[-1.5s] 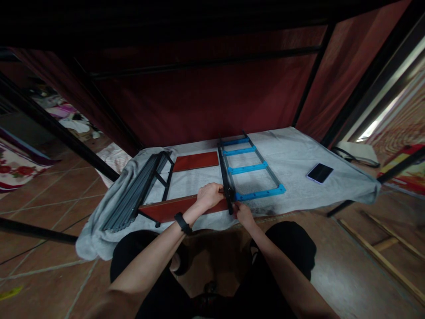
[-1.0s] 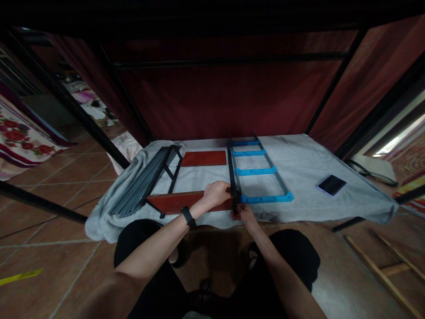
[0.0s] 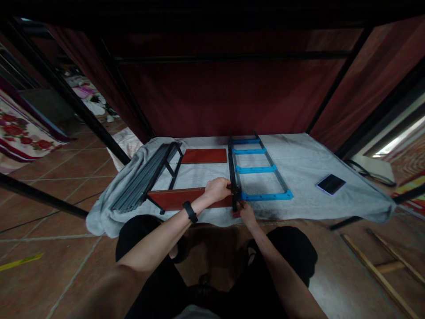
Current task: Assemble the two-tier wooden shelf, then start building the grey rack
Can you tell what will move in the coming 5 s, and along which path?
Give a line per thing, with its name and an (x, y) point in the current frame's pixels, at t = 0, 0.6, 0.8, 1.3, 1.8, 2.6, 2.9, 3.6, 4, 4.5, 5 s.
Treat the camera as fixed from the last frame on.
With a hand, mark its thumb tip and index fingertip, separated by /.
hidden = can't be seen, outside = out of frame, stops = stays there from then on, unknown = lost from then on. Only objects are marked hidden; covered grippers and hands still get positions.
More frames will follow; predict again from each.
left hand: (234, 192)/(230, 193) (233, 193)/(230, 194) (233, 193)/(230, 194) (234, 194)/(230, 194) (234, 194)/(231, 194) (233, 195)/(230, 195) (234, 195)/(230, 196) (233, 196)/(231, 196) (232, 196)/(231, 196) (233, 201)/(233, 196) (132, 183)/(140, 186)
right hand: (236, 202)/(236, 205) (237, 200)/(235, 207) (237, 201)/(234, 204) (236, 204)/(235, 206) (238, 205)/(236, 206) (239, 206)/(235, 205) (239, 207)/(235, 206) (240, 207)/(235, 206) (239, 207)/(236, 207) (240, 209)/(235, 207) (247, 204)/(247, 203)

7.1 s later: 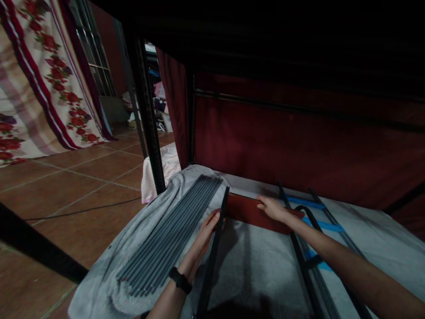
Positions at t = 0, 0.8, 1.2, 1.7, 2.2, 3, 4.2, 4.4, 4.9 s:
reddish-brown wooden shelf board: (258, 214) (260, 217) (263, 221) (263, 219) (258, 219) (257, 219) (258, 216) stops
left hand: (219, 214)/(223, 211) (198, 237)/(201, 240) (194, 265)/(195, 263) (199, 253)/(196, 255) (213, 198)/(213, 197) (219, 195)/(225, 192) unknown
right hand: (259, 206)/(256, 204) (241, 203)/(237, 194) (239, 203)/(233, 193) (238, 203)/(233, 192) (235, 202)/(229, 189) (234, 201)/(229, 189) (234, 199)/(230, 195) stops

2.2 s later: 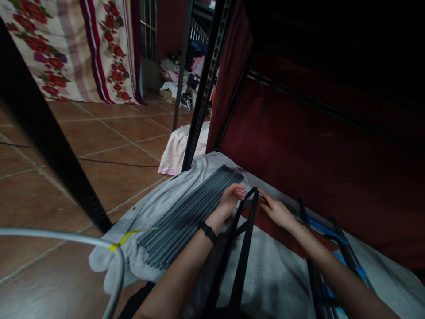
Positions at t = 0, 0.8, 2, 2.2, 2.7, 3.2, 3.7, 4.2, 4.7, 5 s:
left hand: (243, 192)/(243, 192) (248, 191)/(255, 191) unknown
right hand: (262, 204)/(257, 189) (262, 203)/(258, 189) (262, 201)/(257, 195) (262, 201)/(258, 195) (262, 202)/(257, 196) (262, 202)/(257, 195) (262, 202)/(257, 195) (263, 201)/(258, 195) (268, 208)/(266, 194) (276, 214)/(272, 199)

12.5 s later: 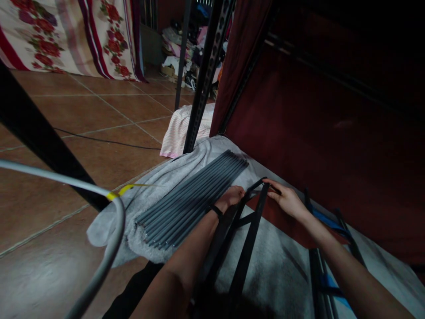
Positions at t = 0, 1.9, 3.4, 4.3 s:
reddish-brown wooden shelf board: (290, 221) (326, 241) (271, 206) (274, 207)
right hand: (269, 193)/(262, 181) outside unknown

